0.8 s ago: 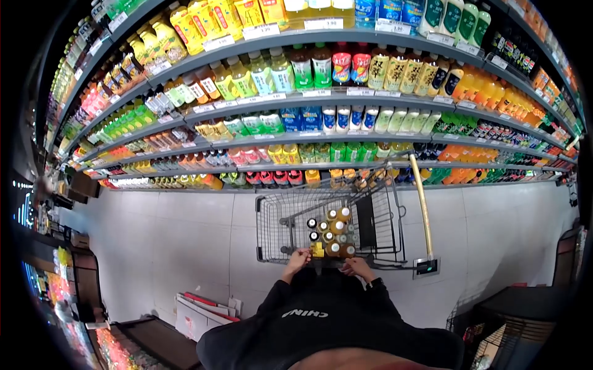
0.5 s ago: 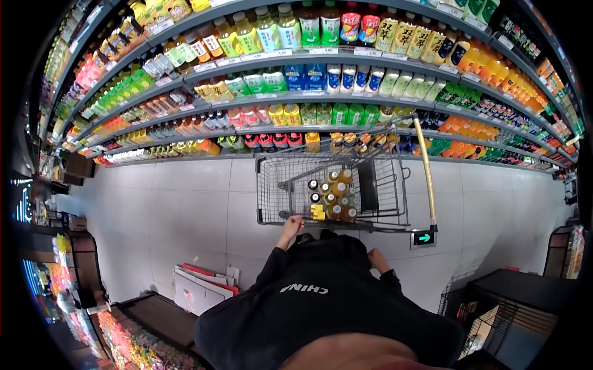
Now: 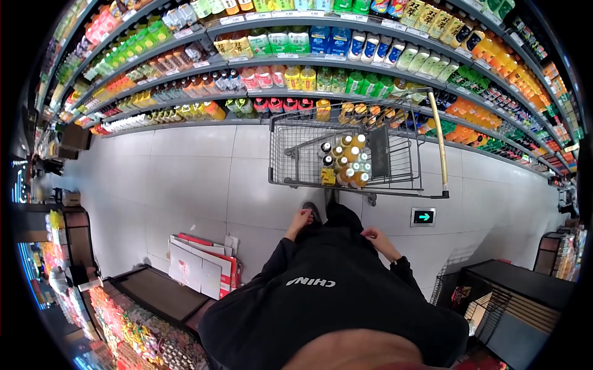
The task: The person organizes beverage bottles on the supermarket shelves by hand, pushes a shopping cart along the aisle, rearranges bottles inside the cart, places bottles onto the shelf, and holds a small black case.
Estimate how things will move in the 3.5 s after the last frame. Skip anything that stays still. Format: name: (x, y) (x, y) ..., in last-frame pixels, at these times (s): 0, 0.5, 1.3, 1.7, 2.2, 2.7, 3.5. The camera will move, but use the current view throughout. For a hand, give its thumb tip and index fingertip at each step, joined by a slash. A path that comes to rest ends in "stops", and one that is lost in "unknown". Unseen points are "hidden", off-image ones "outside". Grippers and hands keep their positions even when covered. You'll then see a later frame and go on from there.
small black case: hidden hidden hidden hidden (378, 220) (403, 217) (365, 165)
left hand: (310, 209)/(312, 211) (309, 206)/(312, 208) (308, 207)/(310, 209) (311, 210)/(313, 213) (308, 212)/(310, 212) (329, 192)/(328, 188) (371, 186)/(368, 132)
right hand: (365, 237)/(362, 236) (372, 238)/(372, 239) (373, 232)/(369, 232) (365, 232)/(362, 224) (382, 228)/(383, 225) (411, 219)/(419, 219) (373, 179)/(376, 136)

